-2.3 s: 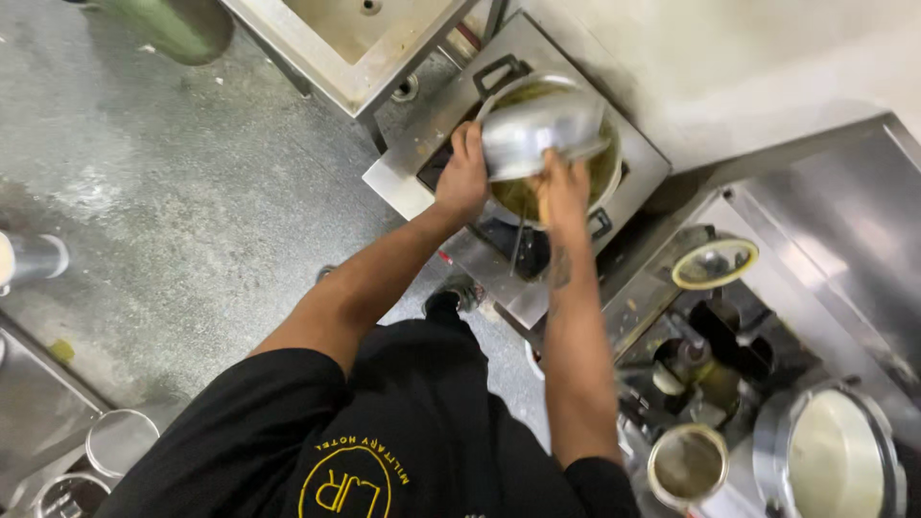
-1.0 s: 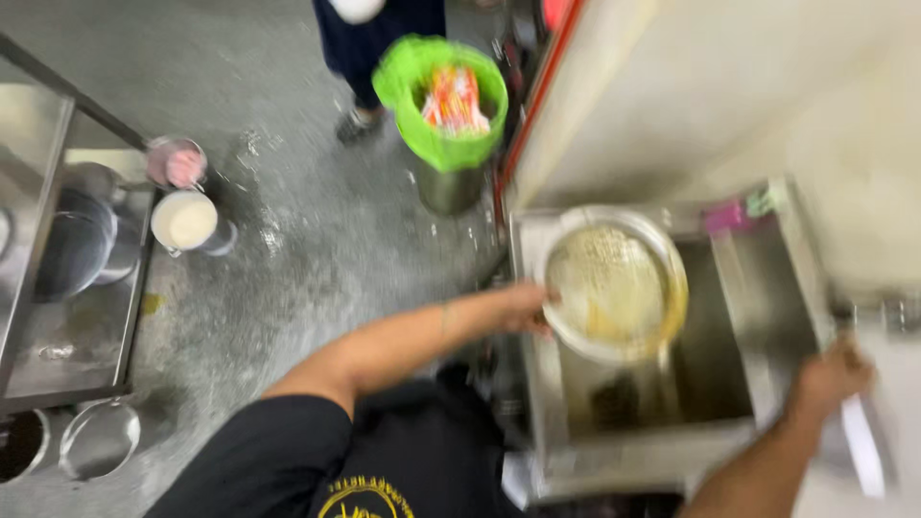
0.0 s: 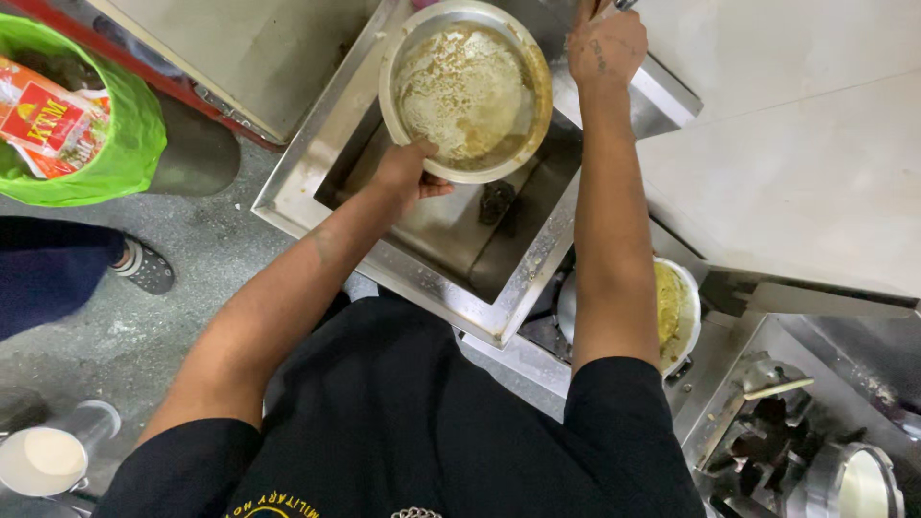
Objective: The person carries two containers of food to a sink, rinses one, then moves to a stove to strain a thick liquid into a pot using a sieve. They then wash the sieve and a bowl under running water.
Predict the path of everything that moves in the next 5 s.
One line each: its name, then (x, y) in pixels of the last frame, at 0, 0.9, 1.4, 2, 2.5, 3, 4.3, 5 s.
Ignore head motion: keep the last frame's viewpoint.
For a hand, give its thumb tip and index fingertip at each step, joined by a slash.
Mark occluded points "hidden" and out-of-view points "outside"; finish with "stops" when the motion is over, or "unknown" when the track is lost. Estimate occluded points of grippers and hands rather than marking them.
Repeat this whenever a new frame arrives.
round aluminium pot: (465, 91) (453, 106) (506, 116) (536, 171) (483, 143) (468, 77) (447, 113) (422, 116)
left hand: (434, 147)/(441, 154) (419, 136)/(424, 137) (445, 116)/(428, 109) (599, 70)/(589, 69) (441, 93)/(426, 95) (417, 110)/(423, 117) (427, 155)/(428, 167) (410, 178)/(404, 175)
right hand: (579, 15)/(597, 15) (569, 46)/(564, 42) (581, 127)/(584, 125) (601, 184)/(602, 180) (555, 127)/(553, 124) (563, 41)/(557, 31) (592, 7)/outside (547, 131)/(552, 132)

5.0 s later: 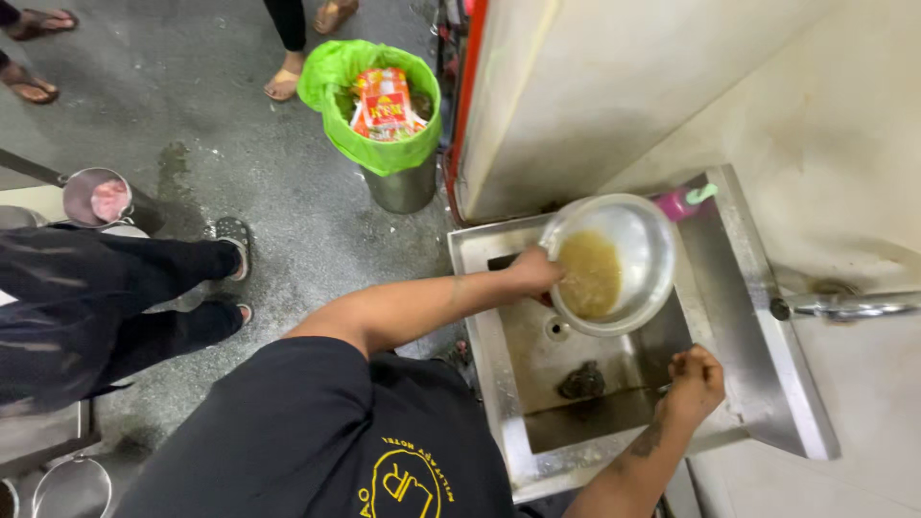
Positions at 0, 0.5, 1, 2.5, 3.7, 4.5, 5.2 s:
round aluminium pot: (607, 265) (545, 350) (569, 457) outside outside outside outside
left hand: (563, 293)/(558, 289) (492, 337)/(497, 344) (511, 418)/(503, 422) (496, 497)/(497, 482) outside outside outside
right hand: (694, 347)/(698, 351) (568, 444)/(589, 445) (484, 500)/(518, 506) outside outside outside outside

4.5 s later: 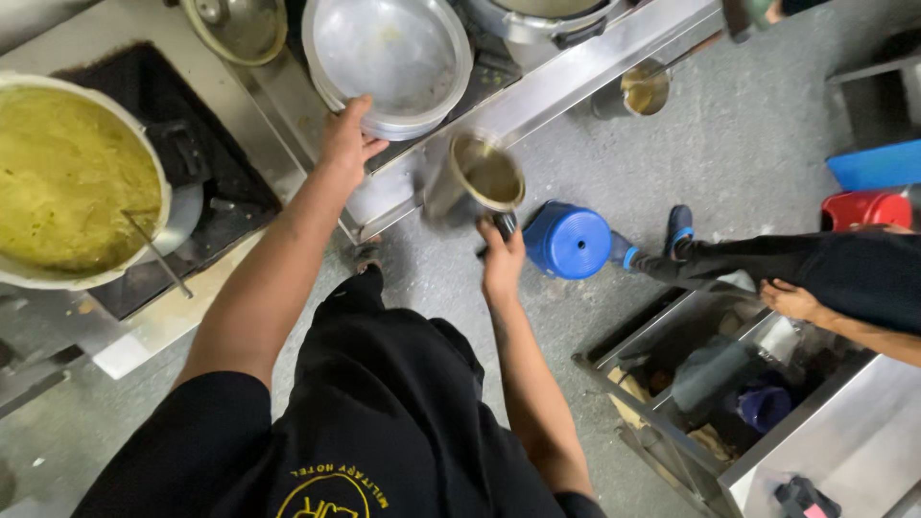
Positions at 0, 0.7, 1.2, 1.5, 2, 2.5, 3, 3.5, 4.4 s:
round aluminium pot: (387, 60) (407, 39) stops
steel mixer jar with black handle: (473, 180) (457, 333) (197, 477) (127, 509) outside outside outside outside outside
clear domed mixer lid with yellowish rim: (236, 23) (236, 23) (236, 23) (236, 23) outside outside outside outside outside
left hand: (363, 101)/(362, 110) (370, 350)/(383, 354) (246, 446)/(269, 434) (172, 510)/(181, 497) outside outside outside outside outside
right hand: (483, 229)/(487, 220) (475, 346)/(484, 337) (283, 475)/(271, 452) (162, 323)/(139, 324) (200, 3)/outside outside outside outside outside

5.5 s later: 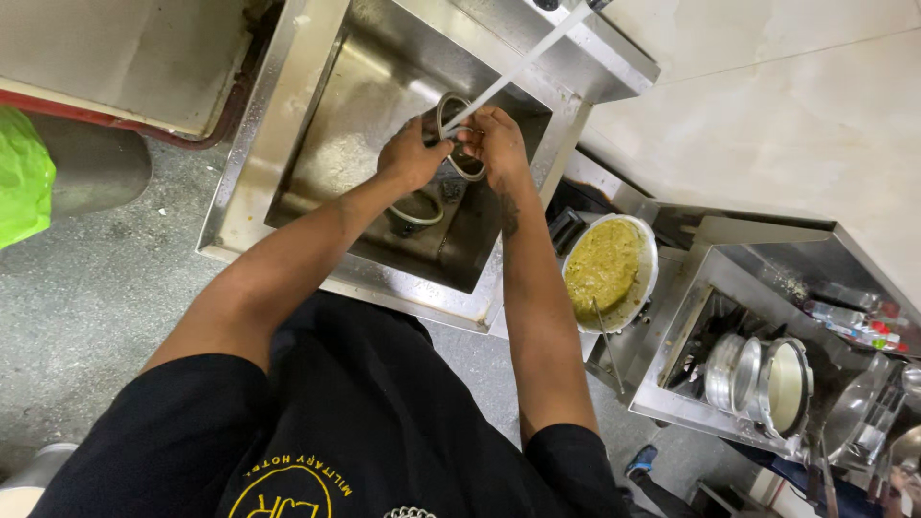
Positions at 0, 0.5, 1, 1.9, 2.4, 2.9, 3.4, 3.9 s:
steel mixer jar with black handle: (455, 140) (450, 145) (427, 120) (457, 97) (432, 169) (390, 169) (337, 171) (321, 165)
clear domed mixer lid with yellowish rim: (414, 210) (414, 210) (414, 210) (414, 210) (414, 210) (414, 209) (414, 208) (410, 154)
left hand: (451, 144)/(428, 125) (446, 152)/(428, 142) (406, 118)/(396, 92) (455, 105)/(435, 80) (440, 165)/(423, 133) (424, 211)/(428, 173) (394, 192)/(364, 147) (403, 173)/(398, 172)
right hand: (481, 114)/(473, 113) (493, 105)/(479, 107) (479, 101)/(471, 95) (500, 117)/(500, 114) (473, 115)/(466, 107) (463, 120)/(454, 115) (407, 234)/(410, 216) (412, 131)/(407, 139)

